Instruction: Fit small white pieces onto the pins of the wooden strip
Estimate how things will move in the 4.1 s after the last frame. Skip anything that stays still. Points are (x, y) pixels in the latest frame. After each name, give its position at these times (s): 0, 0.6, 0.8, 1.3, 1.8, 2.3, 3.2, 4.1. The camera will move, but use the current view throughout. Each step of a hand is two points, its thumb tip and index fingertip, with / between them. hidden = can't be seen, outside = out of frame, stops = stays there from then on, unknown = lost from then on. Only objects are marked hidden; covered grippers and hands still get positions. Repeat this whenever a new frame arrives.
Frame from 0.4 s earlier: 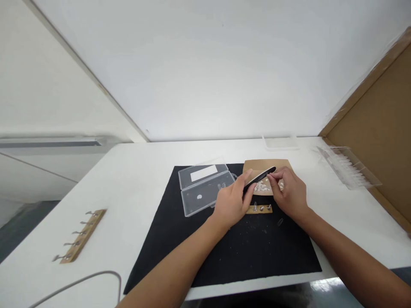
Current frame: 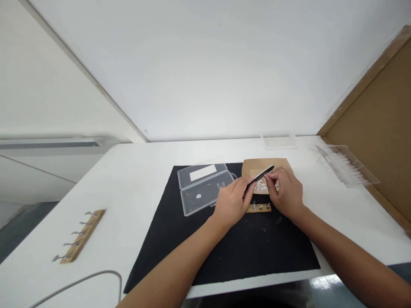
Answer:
right hand: (266, 177)/(268, 180) (264, 177)/(268, 183) (267, 174)/(272, 181) (268, 172)/(271, 179) (265, 172)/(269, 179) (263, 176)/(268, 182) (274, 176)/(278, 181) (274, 177)/(277, 181)

